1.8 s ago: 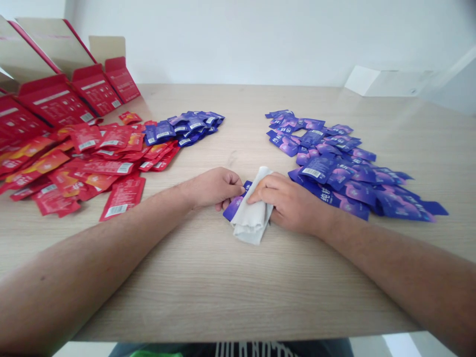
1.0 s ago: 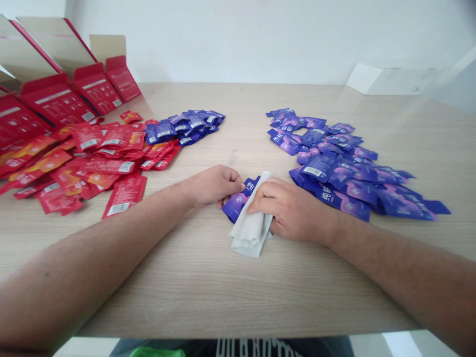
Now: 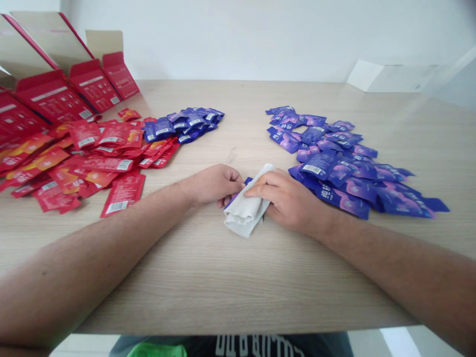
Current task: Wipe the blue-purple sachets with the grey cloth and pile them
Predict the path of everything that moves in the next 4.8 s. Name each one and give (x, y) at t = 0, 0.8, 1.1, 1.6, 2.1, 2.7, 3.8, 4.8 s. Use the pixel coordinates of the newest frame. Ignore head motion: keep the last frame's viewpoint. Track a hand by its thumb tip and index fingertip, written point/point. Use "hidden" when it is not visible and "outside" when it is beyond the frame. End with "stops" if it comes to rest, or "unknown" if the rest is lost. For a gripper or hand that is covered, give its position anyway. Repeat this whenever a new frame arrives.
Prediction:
folded pale grey cloth: (249, 204) (243, 216) (245, 210) (243, 221) (249, 206) (247, 209) (250, 205) (243, 212)
right hand: (261, 205)/(243, 199) (257, 211)/(239, 207) (259, 208)/(240, 204) (255, 216)/(238, 213) (261, 206)/(243, 201) (261, 206)/(244, 203) (263, 205)/(244, 200) (256, 212)/(239, 206)

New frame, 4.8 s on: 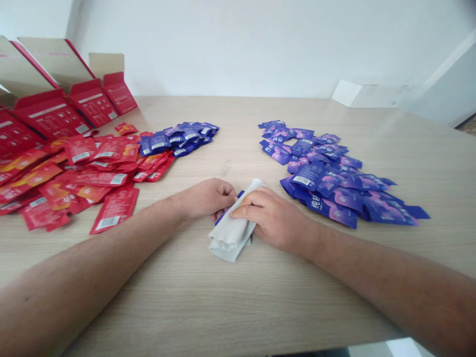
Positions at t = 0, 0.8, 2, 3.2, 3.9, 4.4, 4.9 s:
folded pale grey cloth: (235, 225) (235, 225) (243, 237) (237, 225) (232, 229) (231, 229) (240, 225)
blue-purple sachet: (229, 208) (229, 209) (228, 218) (225, 214) (234, 204) (234, 203) (226, 216)
right hand: (248, 225)/(231, 220) (247, 224)/(231, 220) (253, 231)/(238, 230) (247, 225)/(232, 218) (246, 226)/(229, 220) (245, 227)/(228, 223) (254, 220)/(235, 218)

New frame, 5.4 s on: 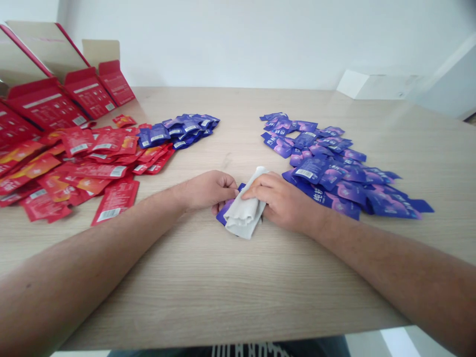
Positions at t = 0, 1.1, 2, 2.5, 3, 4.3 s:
folded pale grey cloth: (247, 206) (260, 186) (260, 186) (252, 196) (244, 207) (237, 218)
blue-purple sachet: (227, 211) (236, 224) hidden hidden (226, 222) (238, 194)
right hand: (260, 206)/(242, 202) (271, 180)/(261, 170) (271, 181)/(262, 170) (266, 189)/(253, 178) (261, 202)/(245, 199) (250, 215)/(235, 212)

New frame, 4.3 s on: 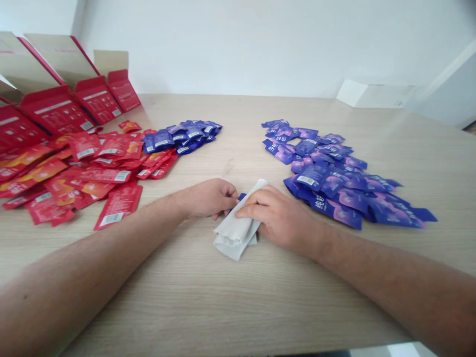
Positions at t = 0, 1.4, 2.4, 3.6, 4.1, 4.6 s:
folded pale grey cloth: (239, 224) (240, 220) (238, 223) (239, 224) (236, 234) (241, 221)
blue-purple sachet: (239, 200) (240, 199) (240, 198) (240, 200) (227, 216) (240, 200)

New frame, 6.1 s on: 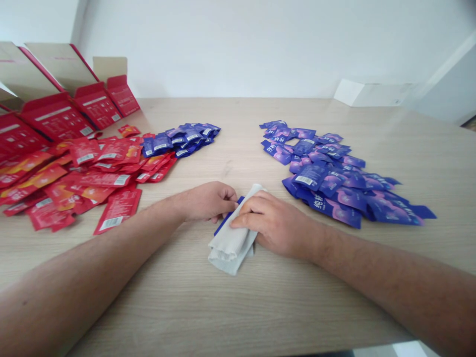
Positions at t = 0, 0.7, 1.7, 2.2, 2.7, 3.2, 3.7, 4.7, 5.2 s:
folded pale grey cloth: (235, 235) (235, 233) (235, 233) (238, 224) (235, 234) (239, 222) (235, 233) (237, 226) (234, 234)
blue-purple sachet: (227, 218) (227, 217) (227, 218) (238, 202) (226, 219) (239, 202) (226, 219) (238, 202) (227, 217)

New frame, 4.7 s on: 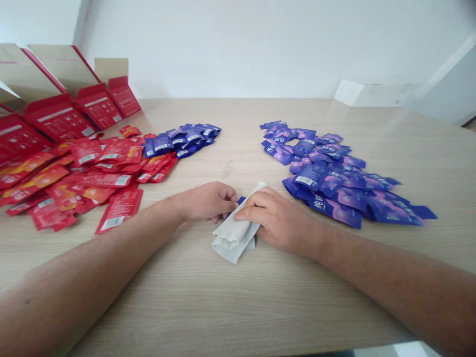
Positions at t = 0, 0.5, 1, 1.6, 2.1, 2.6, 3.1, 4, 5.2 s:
blue-purple sachet: (239, 202) (227, 217) (239, 202) (238, 203) (238, 203) (238, 203) (238, 203) (239, 202) (230, 215)

